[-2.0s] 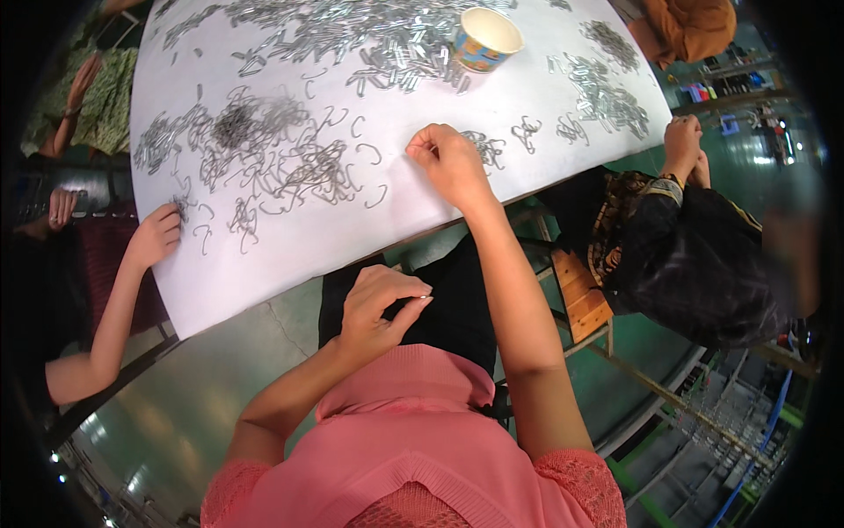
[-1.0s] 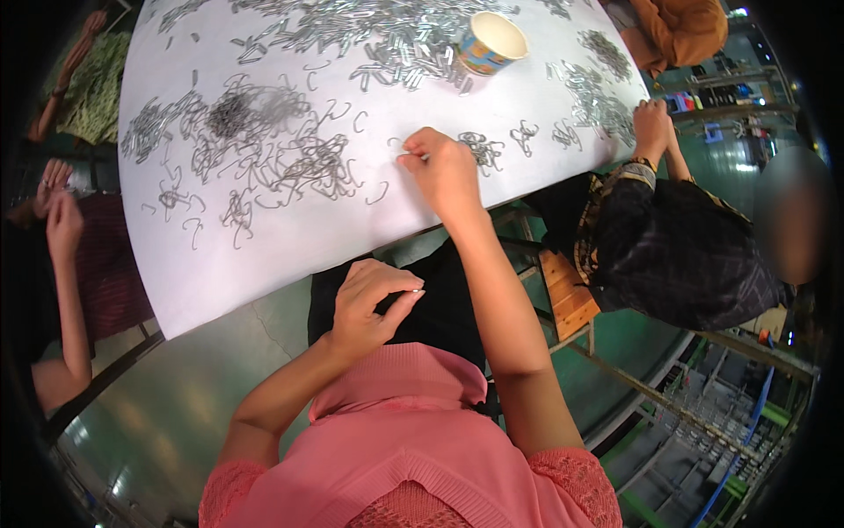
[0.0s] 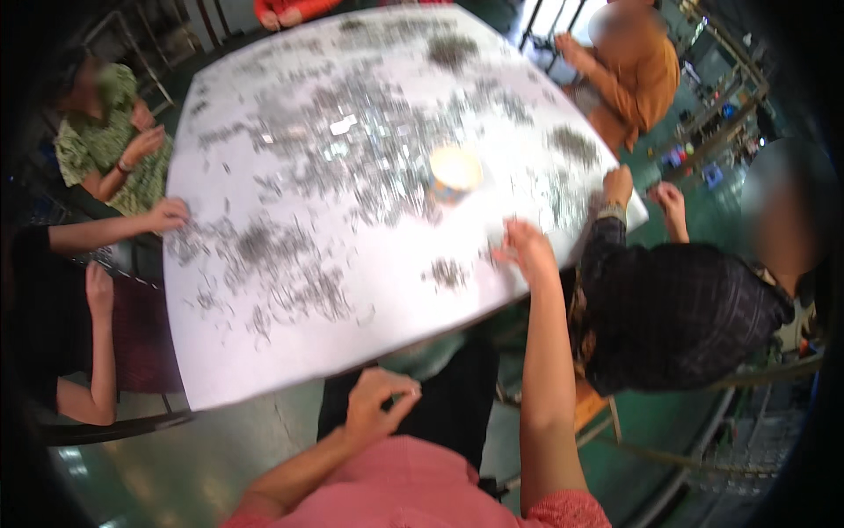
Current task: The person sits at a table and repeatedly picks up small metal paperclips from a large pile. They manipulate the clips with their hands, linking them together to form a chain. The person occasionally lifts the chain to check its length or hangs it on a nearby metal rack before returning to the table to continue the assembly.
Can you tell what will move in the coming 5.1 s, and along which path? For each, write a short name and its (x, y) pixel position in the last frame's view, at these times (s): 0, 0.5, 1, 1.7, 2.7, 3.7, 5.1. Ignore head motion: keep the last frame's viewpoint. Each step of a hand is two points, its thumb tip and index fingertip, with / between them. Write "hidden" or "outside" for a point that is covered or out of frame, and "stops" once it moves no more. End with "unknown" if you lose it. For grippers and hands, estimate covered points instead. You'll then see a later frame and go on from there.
curved wire hook: (510, 244) (514, 225) (512, 230) (398, 295) (387, 301) stops
right hand: (509, 224)/(502, 225) (514, 227)/(507, 225) (515, 229)/(510, 228) (409, 295)/(409, 286) (502, 256)/(504, 251) (505, 254)/(508, 252) (510, 251)/(512, 249)

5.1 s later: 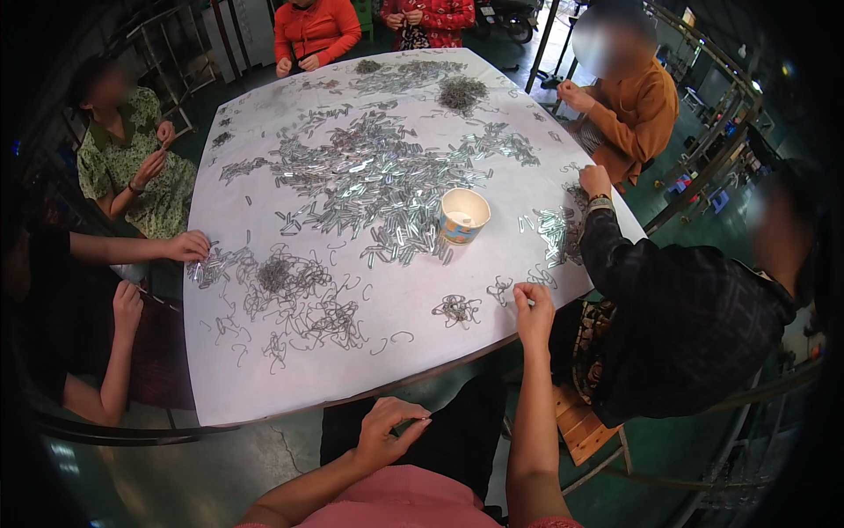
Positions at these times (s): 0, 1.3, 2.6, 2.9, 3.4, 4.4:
right hand: (518, 290)/(520, 288) (516, 284)/(516, 281) (503, 286)/(505, 279) (413, 332)/(413, 326) (410, 333)/(410, 331) (411, 343)/(412, 332)

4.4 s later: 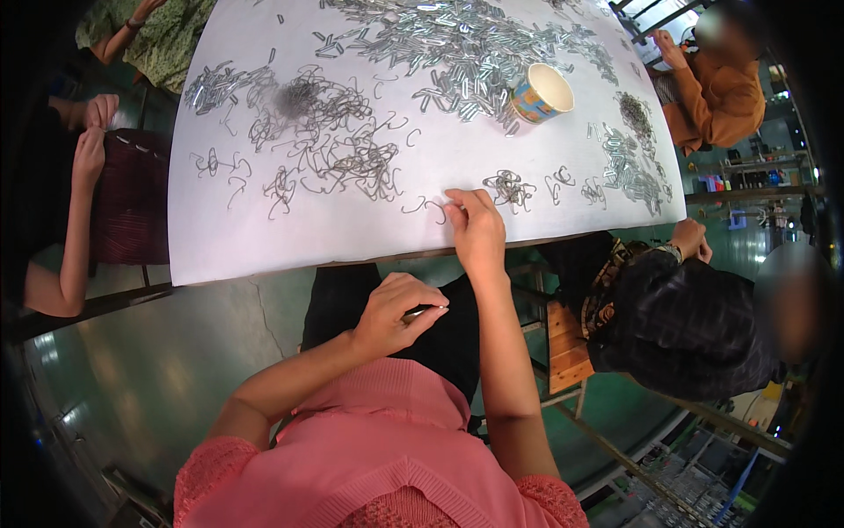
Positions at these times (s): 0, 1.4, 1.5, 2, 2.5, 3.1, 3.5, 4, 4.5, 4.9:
linked metal clip chain: (438, 308) (440, 301) (437, 300) (447, 294) (439, 303) (440, 304) (449, 294) (456, 301) (453, 303) (442, 292)
curved wire hook: (437, 210) (566, 181) (560, 177) (560, 169) (550, 182) hidden hidden hidden hidden hidden
left hand: (441, 310)/(442, 303) (434, 303)/(437, 297) (433, 301)/(436, 296) (443, 301)/(443, 293) (436, 306)/(438, 301) (440, 306)/(440, 301) (445, 300)/(448, 286) (452, 311)/(456, 285) (446, 312)/(449, 299) (438, 299)/(436, 290)
right hand: (447, 211)/(450, 198) (565, 185)/(569, 177) (559, 182)/(565, 172) (553, 172)/(559, 164) (553, 190)/(563, 187) (538, 181)/(548, 170) (474, 282)/(477, 270) (458, 308)/(464, 303) (459, 310)/(465, 304) (456, 240)/(460, 217)

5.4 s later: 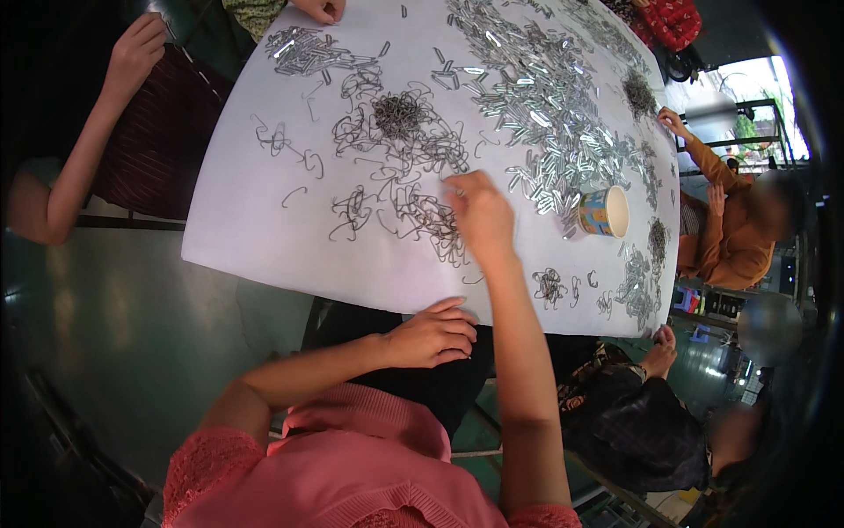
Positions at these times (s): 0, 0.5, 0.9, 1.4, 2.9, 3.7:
linked metal clip chain: hidden hidden hidden (471, 348) (512, 372) (487, 371)
small metal ring: hidden (435, 154) (450, 166) (523, 257) (517, 376) (492, 369)
shiny oval metal clip: hidden hidden hidden hidden (518, 167) (497, 351)
left hand: (461, 361)/(463, 356) (463, 362)/(464, 359) (463, 358)/(464, 354) (466, 351)/(468, 345) (517, 170)/(519, 162) (488, 358)/(492, 353)
right hand: (453, 194)/(453, 185) (433, 162)/(443, 157) (452, 170)/(455, 167) (507, 250)/(522, 235) (510, 382)/(525, 387) (485, 373)/(499, 380)

